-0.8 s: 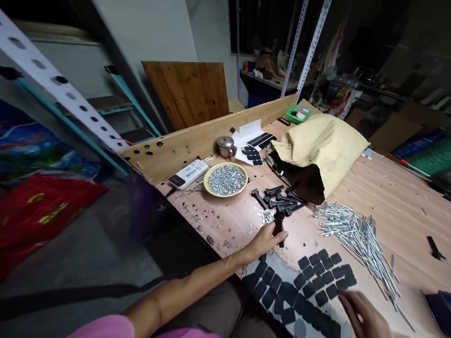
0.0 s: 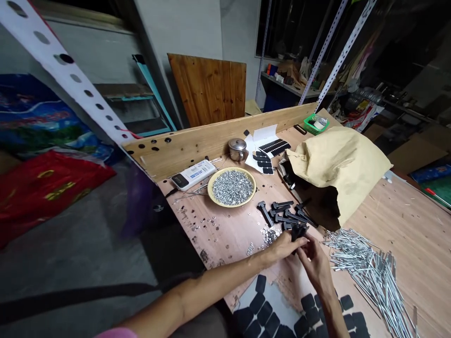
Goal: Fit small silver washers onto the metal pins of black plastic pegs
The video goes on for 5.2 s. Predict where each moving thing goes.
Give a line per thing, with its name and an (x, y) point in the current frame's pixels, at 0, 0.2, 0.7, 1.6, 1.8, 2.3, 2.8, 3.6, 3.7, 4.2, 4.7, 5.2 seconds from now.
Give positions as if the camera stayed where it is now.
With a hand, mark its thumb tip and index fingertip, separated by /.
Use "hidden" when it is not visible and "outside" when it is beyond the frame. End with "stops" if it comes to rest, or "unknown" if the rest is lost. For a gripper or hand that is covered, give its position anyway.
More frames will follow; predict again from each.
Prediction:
bunch of black plastic pegs: (297, 231) (282, 221) (286, 223) (279, 211) (280, 210) (281, 213) (294, 232) (310, 264) (310, 266) (310, 266) (311, 280) (307, 261)
left hand: (307, 236)/(306, 238) (296, 221)/(293, 225) (296, 223)/(299, 222) (290, 214)/(290, 208) (292, 215)/(290, 212) (291, 216)/(291, 214) (309, 247)/(306, 245) (322, 290)/(321, 273) (321, 292)/(316, 271) (319, 288)/(314, 268) (313, 286)/(320, 282) (319, 288)/(319, 266)
right hand: (303, 243)/(304, 230) (303, 230)/(297, 224) (299, 229)/(299, 227) (297, 217)/(294, 214) (295, 216)/(293, 211) (306, 224)/(301, 223) (296, 252)/(296, 240) (355, 265)/(348, 261) (379, 278)/(371, 267) (361, 282)/(362, 263) (332, 282)/(322, 263) (329, 256)/(321, 258)

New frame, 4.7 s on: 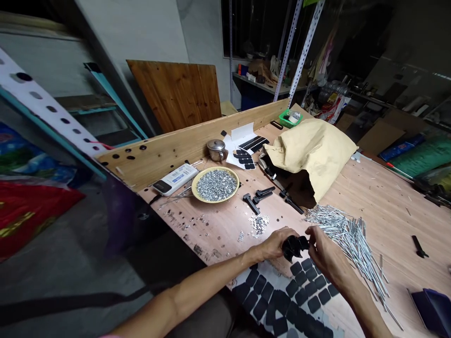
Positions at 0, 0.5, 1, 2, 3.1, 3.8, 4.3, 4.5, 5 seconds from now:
bunch of black plastic pegs: (295, 246) (289, 232) (295, 234) (300, 236) (293, 224) (297, 225) (300, 229) (302, 232) (307, 236)
left hand: (296, 250)/(301, 245) (300, 249)/(300, 234) (291, 239)/(294, 237) (308, 253)/(311, 239) (303, 242)/(300, 231) (309, 244)/(305, 230) (296, 239)/(301, 231) (295, 236)/(300, 231) (308, 253)/(315, 237)
right hand: (311, 244)/(303, 232) (312, 229)/(306, 232) (315, 227)/(310, 225) (327, 224)/(322, 222) (325, 226)/(325, 222) (323, 233)/(319, 229) (329, 219)/(323, 214) (323, 227)/(314, 224) (318, 215)/(316, 210)

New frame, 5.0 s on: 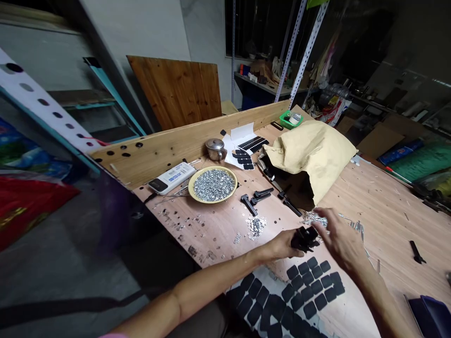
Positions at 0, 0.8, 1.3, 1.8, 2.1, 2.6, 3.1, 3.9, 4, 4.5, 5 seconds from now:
bunch of black plastic pegs: (304, 239) (291, 228) (300, 232) (298, 231) (298, 229) (298, 221) (304, 224) (293, 215) (287, 211) (274, 213) (274, 213)
black plastic peg with metal pin: hidden hidden hidden hidden hidden hidden hidden (265, 210) (261, 207) (243, 225) (211, 255)
thin silver metal pin: hidden (323, 246) (307, 259) (304, 259) stops
left hand: (305, 257)/(312, 241) (299, 244)/(297, 232) (304, 251)/(310, 231) (300, 248)/(305, 234) (299, 246)/(304, 231) (308, 236)/(305, 227) (311, 232)/(304, 222) (279, 205)/(278, 212) (273, 199)/(274, 210) (247, 205)/(259, 218) (246, 249)/(252, 249)
right hand: (316, 219)/(314, 213) (327, 247)/(326, 243) (317, 228)/(327, 221) (308, 232)/(310, 226) (306, 235)/(316, 222) (323, 238)/(329, 228) (297, 229)/(298, 217) (288, 215)/(295, 210) (282, 211)/(296, 208) (265, 254)/(263, 255) (262, 245)/(258, 252)

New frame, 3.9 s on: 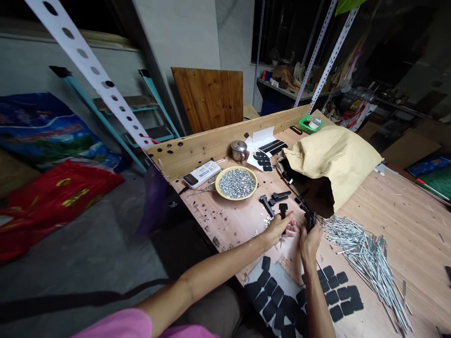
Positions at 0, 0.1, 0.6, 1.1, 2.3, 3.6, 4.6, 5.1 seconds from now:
bunch of black plastic pegs: (310, 222) (303, 216) (290, 217) stops
black plastic peg with metal pin: (283, 213) (279, 210) (263, 225) (233, 250) (257, 252) (262, 258) (283, 283) (360, 309)
left hand: (297, 210)/(295, 217) (292, 203)/(292, 214) (269, 206)/(278, 220) (265, 248)/(270, 250) (279, 240)/(284, 244) (281, 254)/(285, 257) (302, 256)/(302, 277) (304, 228)/(303, 228)
right hand: (305, 221)/(312, 217) (298, 216)/(313, 214) (284, 256)/(279, 257) (280, 247)/(274, 253) (284, 241)/(293, 240) (287, 253)/(285, 255) (306, 266)/(301, 269) (346, 293)/(343, 291)

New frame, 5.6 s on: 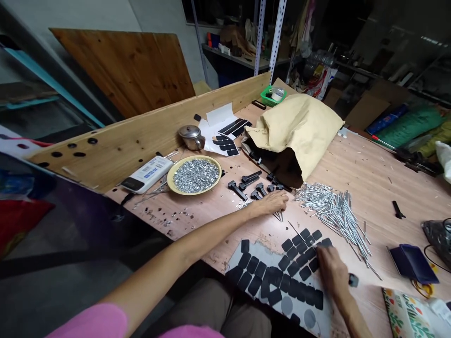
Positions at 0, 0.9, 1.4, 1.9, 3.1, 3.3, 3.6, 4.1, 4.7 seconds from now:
black plastic peg with metal pin: (344, 273) (337, 284) (341, 302) hidden hidden hidden hidden hidden hidden
black plastic peg with metal pin: hidden (291, 200) (281, 201) (274, 209) (225, 232) (229, 233) (234, 235) (237, 237) (225, 239)
left hand: (284, 206)/(279, 210) (306, 211)/(309, 218) (287, 187)/(286, 188) (275, 187)/(271, 188) (244, 215)/(251, 215) (248, 217)/(257, 218) (252, 223)/(260, 221) (254, 233)/(263, 231) (256, 238)/(266, 234)
right hand: (319, 255)/(313, 252) (308, 260)/(304, 260) (312, 273)/(308, 273) (319, 279)/(317, 274) (255, 206)/(255, 214) (254, 213)/(254, 217) (258, 219)/(259, 220) (259, 233)/(260, 231) (267, 240)/(264, 237)

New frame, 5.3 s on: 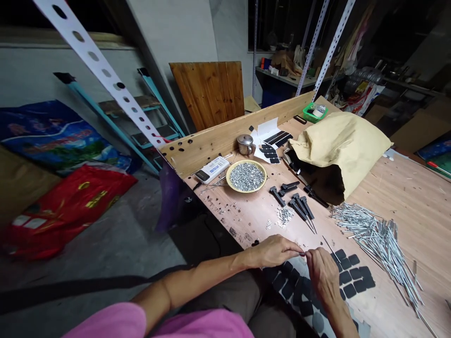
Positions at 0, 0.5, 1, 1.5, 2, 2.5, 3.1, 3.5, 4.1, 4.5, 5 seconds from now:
black plastic peg with metal pin: (273, 250) (280, 251) (282, 252) (287, 252) (287, 254) (287, 256) (272, 252) (272, 253) (290, 254) stops
left hand: (299, 254)/(307, 255) (307, 252)/(309, 251) (308, 253)/(311, 254) (305, 253)/(313, 250) (303, 259)/(311, 258) (303, 262)/(313, 262) (305, 260)/(312, 258) (308, 259)/(312, 257) (313, 264)/(313, 273) (311, 263)/(314, 268) (313, 262)/(318, 264)
right hand: (306, 253)/(304, 259) (309, 250)/(305, 245) (311, 250)/(306, 251) (314, 253)/(310, 250) (315, 259)/(311, 258) (316, 265)/(312, 264) (317, 262)/(312, 261) (316, 260)/(312, 260) (318, 267)/(310, 263) (316, 263)/(311, 265) (319, 258)/(315, 257)

